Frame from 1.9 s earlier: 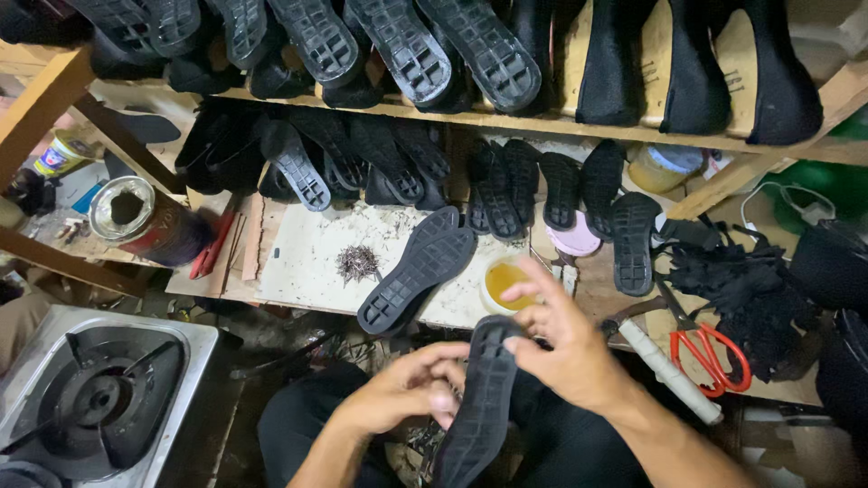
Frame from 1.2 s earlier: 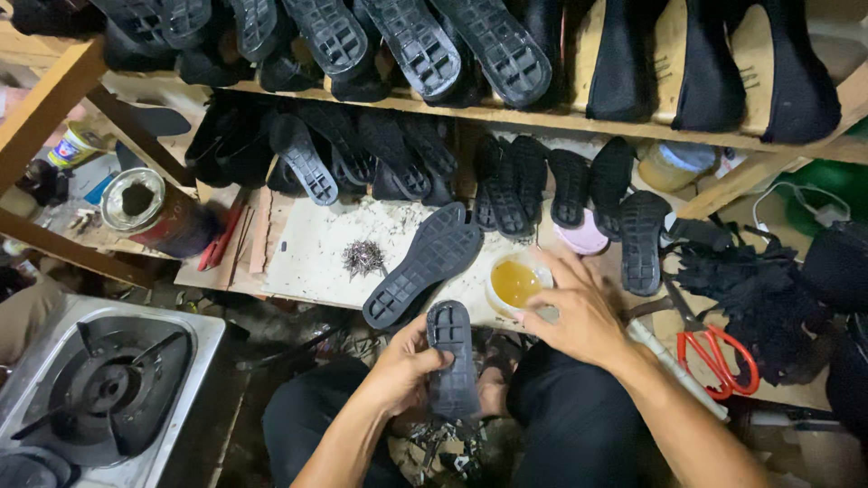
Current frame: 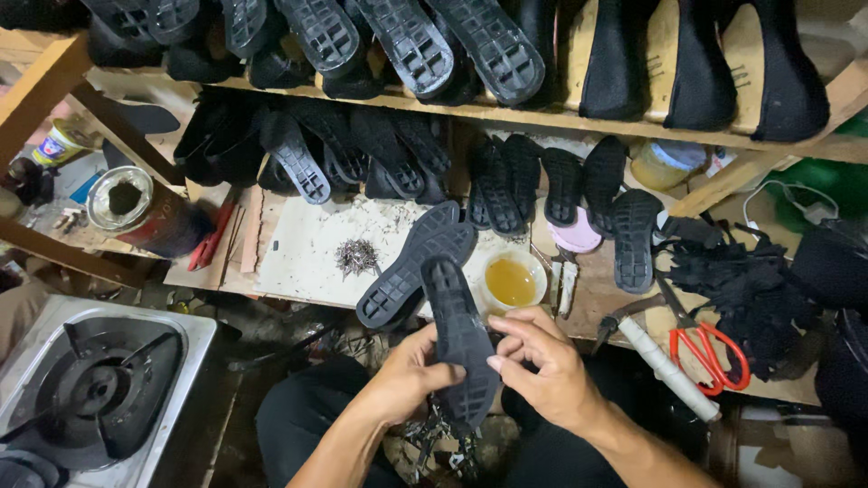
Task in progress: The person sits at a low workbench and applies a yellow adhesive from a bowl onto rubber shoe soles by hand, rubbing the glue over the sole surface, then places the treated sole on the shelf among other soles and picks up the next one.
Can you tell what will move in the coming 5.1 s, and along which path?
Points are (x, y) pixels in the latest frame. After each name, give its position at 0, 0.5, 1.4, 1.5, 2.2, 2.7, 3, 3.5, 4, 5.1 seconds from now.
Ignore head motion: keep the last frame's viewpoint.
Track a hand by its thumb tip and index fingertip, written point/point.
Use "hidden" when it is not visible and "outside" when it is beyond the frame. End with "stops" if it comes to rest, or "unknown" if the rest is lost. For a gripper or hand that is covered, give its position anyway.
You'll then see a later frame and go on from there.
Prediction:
black rubber sole with grid pattern: (458, 339) (442, 357) (435, 308) (435, 310) (425, 375) (427, 394) (420, 394) (424, 387) (437, 355) (313, 73)
left hand: (461, 372)/(474, 332) (438, 355)/(450, 320) (449, 345)/(434, 282) (448, 342)/(432, 282) (383, 360)/(415, 334) (382, 366)/(448, 367) (383, 397)/(425, 341) (335, 373)/(440, 324) (350, 345)/(430, 289) (49, 145)/(131, 30)
right hand: (496, 365)/(491, 325) (507, 376)/(474, 371) (502, 381)/(470, 381) (501, 386)/(470, 388) (501, 371)/(475, 301) (496, 341)/(480, 301) (510, 324)/(522, 302) (470, 382)/(466, 328) (458, 385)/(445, 348) (450, 206)/(457, 114)

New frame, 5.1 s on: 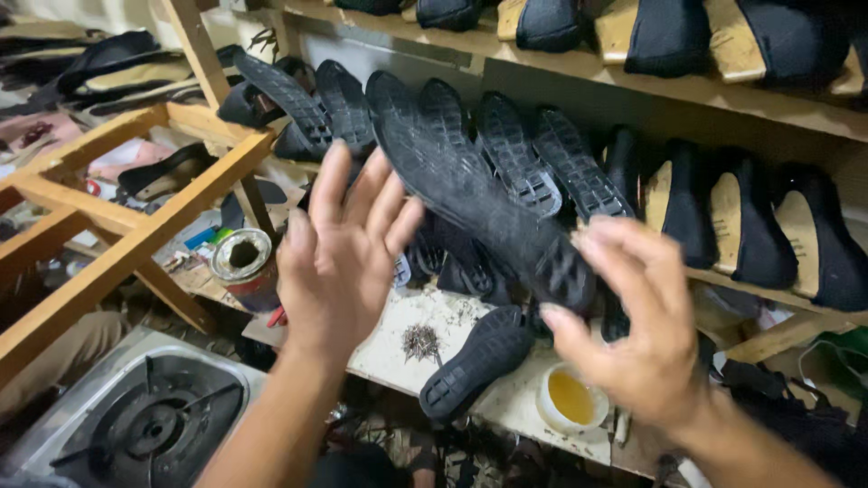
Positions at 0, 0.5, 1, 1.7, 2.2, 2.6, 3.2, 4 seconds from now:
black rubber sole with grid pattern: (475, 362) (475, 362) (475, 362) (491, 342) (481, 349) (448, 418) (499, 487) (510, 442)

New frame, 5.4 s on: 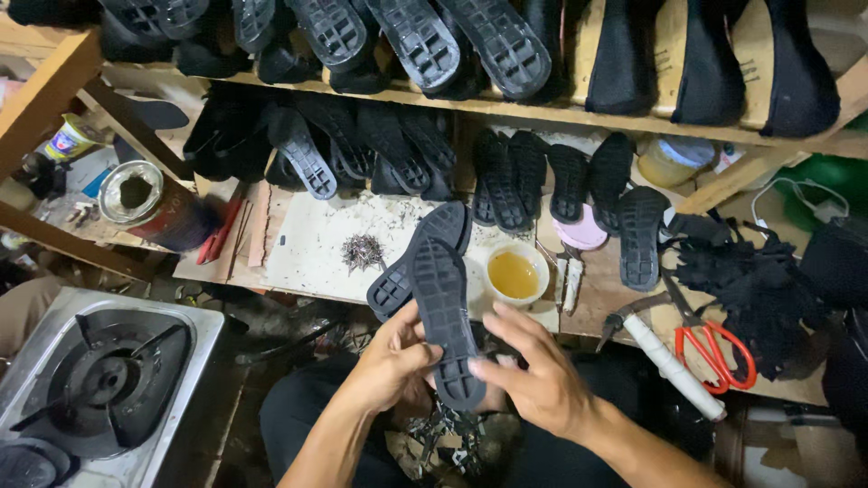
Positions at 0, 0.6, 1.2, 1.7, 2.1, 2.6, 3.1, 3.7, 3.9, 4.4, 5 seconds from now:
black rubber sole with grid pattern: (445, 323) (428, 297) (440, 376) (459, 379) (431, 363) (457, 368) (460, 371) (458, 360) (444, 343) (433, 310) (428, 293)
left hand: (437, 353)/(450, 299) (445, 334)/(432, 291) (383, 362)/(426, 340) (454, 392)/(467, 354) (429, 373)/(433, 336) (451, 371)/(459, 319) (455, 373)/(459, 325) (456, 371)/(463, 316) (441, 358)/(446, 301) (445, 344)/(433, 277) (458, 339)/(421, 279)
right hand: (497, 357)/(470, 356) (481, 367)/(487, 329) (536, 333)/(529, 265) (504, 295)/(497, 263) (510, 306)/(522, 279) (498, 347)/(466, 331) (504, 350)/(470, 336) (500, 343)/(474, 322) (502, 355)/(466, 339) (499, 353)/(473, 351) (493, 354)/(491, 308)

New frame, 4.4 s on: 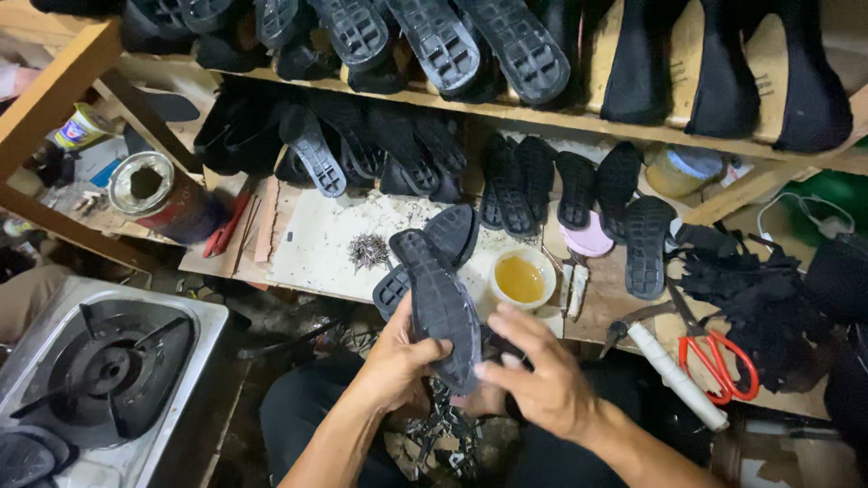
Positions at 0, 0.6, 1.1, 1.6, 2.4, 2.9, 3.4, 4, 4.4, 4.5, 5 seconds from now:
black rubber sole with grid pattern: (438, 312) (434, 294) (437, 408) (397, 396) (427, 392) (425, 405) (442, 392) (456, 351) (457, 325) (447, 336) (406, 298)
left hand: (449, 346)/(439, 278) (462, 342)/(428, 280) (411, 355)/(463, 347) (369, 355)/(422, 339) (379, 333)/(459, 304) (405, 336)/(455, 325) (345, 367)/(445, 340) (362, 329)/(457, 299) (366, 309)/(452, 278) (359, 308)/(443, 272) (321, 314)/(370, 241)
right hand: (503, 357)/(478, 354) (496, 358)/(496, 312) (521, 367)/(506, 307) (514, 308)/(525, 289) (475, 366)/(467, 329) (494, 346)/(481, 298) (506, 295)/(509, 265) (485, 361)/(469, 333) (453, 403)/(444, 364) (447, 421)/(438, 381) (444, 393)/(452, 330)

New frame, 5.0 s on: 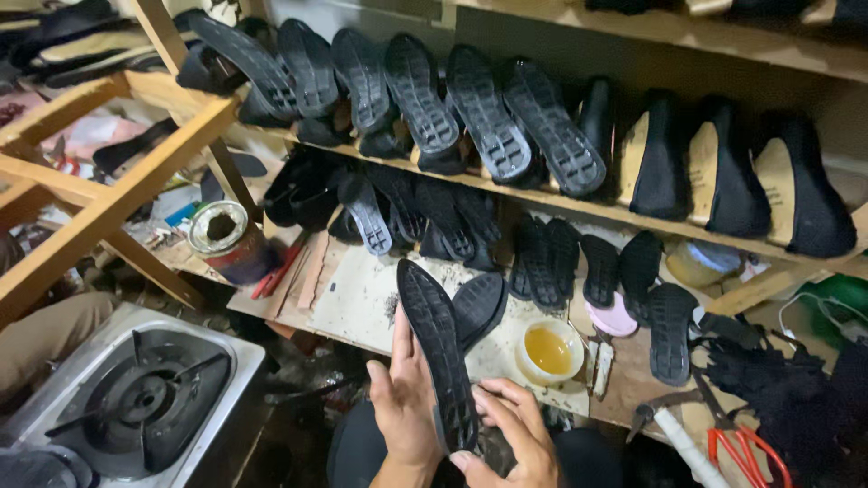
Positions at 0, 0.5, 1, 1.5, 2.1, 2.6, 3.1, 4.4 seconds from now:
black rubber sole with grid pattern: (439, 355) (454, 248) outside outside hidden hidden hidden hidden
black rubber sole with grid pattern: (472, 309) (472, 309) (472, 309) (472, 309) (459, 324) (445, 422) (488, 445) (474, 462)
left hand: (367, 359)/(412, 297) (318, 294)/(367, 197) outside (370, 280)/(391, 245) (389, 409)/(397, 389) (446, 420)/(458, 406) (493, 470)/(502, 467) (475, 441)/(497, 421)
right hand: (466, 460)/(478, 394) (510, 361)/(536, 303) (537, 13)/outside outside (420, 377)/(407, 329) (487, 439)/(487, 386) (500, 406)/(505, 370) (536, 396)/(511, 375)

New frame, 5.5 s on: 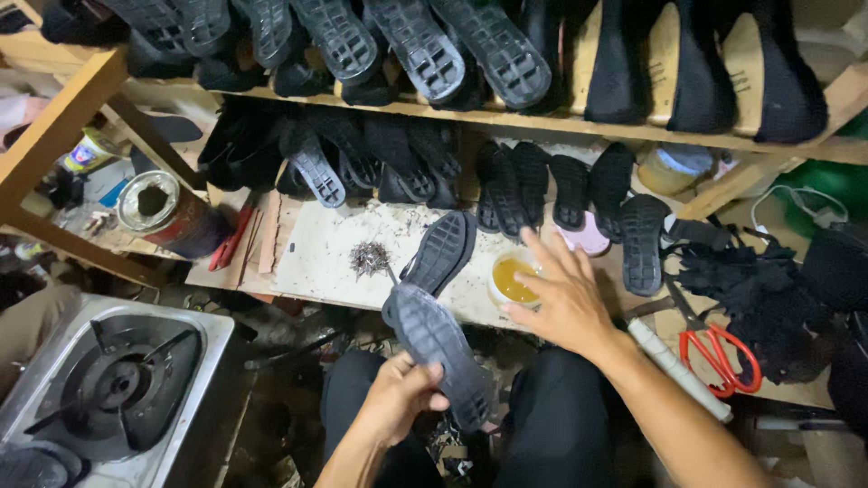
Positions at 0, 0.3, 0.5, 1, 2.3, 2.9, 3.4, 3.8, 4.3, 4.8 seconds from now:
black rubber sole with grid pattern: (438, 355) (457, 366) (459, 368) (450, 367) (440, 323) (469, 370) (444, 373) (458, 378) (454, 366) (440, 364)
left hand: (440, 363)/(447, 353) (448, 371)/(458, 344) (456, 376)/(459, 336) (454, 384)/(473, 366) (454, 390)/(450, 333) (473, 386)/(477, 341) (443, 373)/(448, 329) (452, 372)/(464, 325) (451, 351)/(455, 324) (442, 378)/(444, 336)
right hand: (508, 313)/(518, 280) (513, 349)/(510, 339) (492, 377)/(485, 337) (494, 371)/(476, 339) (502, 359)/(509, 296) (486, 328)/(483, 281) (516, 315)/(531, 307) (500, 348)/(472, 330) (504, 369)/(479, 371) (516, 321)/(523, 298)

